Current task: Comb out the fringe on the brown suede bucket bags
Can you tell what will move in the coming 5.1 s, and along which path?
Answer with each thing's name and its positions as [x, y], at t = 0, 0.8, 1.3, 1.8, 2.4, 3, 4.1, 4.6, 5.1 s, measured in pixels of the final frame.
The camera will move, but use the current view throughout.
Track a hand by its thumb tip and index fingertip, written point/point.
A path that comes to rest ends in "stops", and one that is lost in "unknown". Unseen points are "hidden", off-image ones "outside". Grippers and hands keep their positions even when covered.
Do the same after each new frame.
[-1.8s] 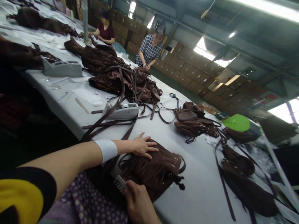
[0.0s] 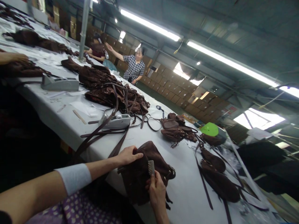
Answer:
brown suede fringed bucket bag: [144, 170] [146, 169] [148, 173] [144, 172] [143, 171] [142, 175] [143, 166] [144, 167] [140, 163]
small white comb brush: [152, 170] [145, 165] [126, 184] [97, 213] [149, 173] [138, 203] [154, 216] [151, 196] hidden
left hand: [141, 153]/[137, 151] [142, 172]/[140, 177] [145, 169]/[151, 155] [144, 160]/[147, 150] [160, 164]/[161, 158] [157, 172]/[158, 161] [164, 178]/[158, 181] [165, 178]/[161, 184] [163, 166]/[160, 173]
right hand: [153, 173]/[150, 171] [148, 171]/[145, 163] [134, 178]/[127, 173] [123, 204]/[116, 196] [153, 179]/[147, 170] [144, 207]/[138, 195] [159, 217]/[152, 206] [154, 195]/[150, 187] unknown

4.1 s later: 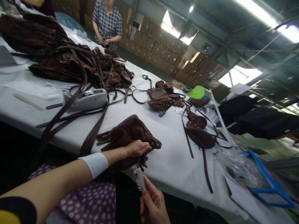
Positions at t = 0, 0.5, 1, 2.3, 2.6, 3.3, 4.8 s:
brown suede fringed bucket bag: [128, 141] [129, 142] [124, 139] [125, 146] [125, 147] [121, 146] [115, 148]
small white comb brush: [141, 183] [137, 167] hidden [127, 162] [126, 176] [126, 197] hidden
left hand: [151, 147]/[145, 150] [151, 147]/[148, 153] [149, 136]/[147, 143] [126, 134]/[127, 126] [126, 133]/[127, 126] [145, 152]/[135, 155] [141, 148]/[136, 152]
right hand: [143, 186]/[140, 173] [138, 167]/[137, 158] unknown

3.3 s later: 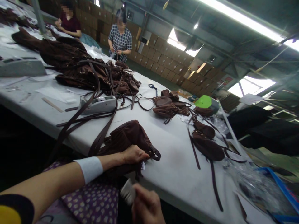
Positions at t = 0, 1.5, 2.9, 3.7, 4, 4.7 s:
brown suede fringed bucket bag: [126, 148] [121, 149] [120, 144] [119, 146] [117, 147] [122, 144]
small white comb brush: [129, 193] hidden [142, 163] [126, 164] [114, 174] [127, 183]
left hand: [149, 155]/[139, 158] [145, 150]/[140, 154] [130, 164]/[133, 151] [132, 158]/[133, 158] [130, 164]/[137, 151] [139, 167]/[134, 170]

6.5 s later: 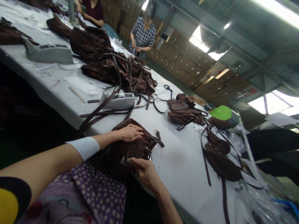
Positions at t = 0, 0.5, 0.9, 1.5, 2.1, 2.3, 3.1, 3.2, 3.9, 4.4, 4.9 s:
small white comb brush: [128, 162] [138, 161] [100, 212] [135, 138] [123, 148] [120, 154] [125, 158] [125, 161] [130, 161] [133, 160] [131, 137]
left hand: [141, 137]/[144, 137] [147, 144]/[146, 146] [149, 142]/[139, 146] [140, 124]/[142, 129] [136, 122]/[138, 128] [136, 125]/[138, 130] [137, 135]/[131, 142] [137, 135]/[132, 141] [138, 142]/[142, 134] [141, 126]/[140, 118] [134, 121]/[131, 125]
right hand: [135, 165]/[128, 163] [138, 160]/[136, 161] [124, 193]/[122, 190] [139, 143]/[135, 140] [128, 150]/[124, 150] [125, 155]/[121, 158] [124, 157]/[123, 158] [119, 165]/[118, 164] unknown

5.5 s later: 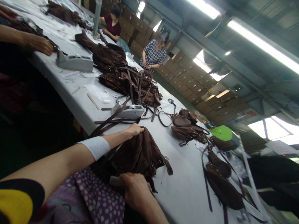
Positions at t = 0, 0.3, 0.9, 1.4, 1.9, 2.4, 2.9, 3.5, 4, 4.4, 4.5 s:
brown suede fringed bucket bag: [136, 158] [139, 153] [154, 146] [149, 151] [147, 148] [163, 150] [163, 148] [162, 161] [159, 166] [146, 161] [147, 162]
small white comb brush: [117, 182] [119, 210] [172, 180] [152, 154] [156, 153] [162, 152] [173, 174] [187, 200] [174, 201] [163, 205] [163, 205]
left hand: [144, 128]/[141, 131] [140, 124]/[138, 126] [148, 121]/[146, 123] [149, 129]/[146, 129] [145, 123]/[144, 125] [172, 136]/[167, 136] [177, 126]/[168, 124] [178, 135]/[170, 133] [169, 139]/[163, 138] [151, 135]/[145, 136] [151, 136]/[147, 135]
right hand: [126, 190]/[121, 186] [127, 206]/[123, 209] [172, 182]/[169, 178] [159, 163]/[153, 157] unknown

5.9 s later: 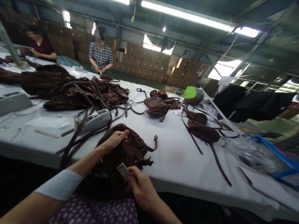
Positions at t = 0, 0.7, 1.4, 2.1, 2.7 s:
brown suede fringed bucket bag: [123, 157] [117, 162] [119, 155] [113, 159] [114, 158]
small white comb brush: [125, 172] [136, 155] [115, 195] [135, 155] hidden
left hand: [129, 134]/[124, 145] [121, 134]/[117, 132] [118, 122]/[116, 124] [115, 122]/[113, 125] [113, 120]/[110, 123]
right hand: [131, 175]/[127, 173] [136, 154]/[136, 152] [129, 183]/[122, 180] [137, 160]/[132, 154] unknown

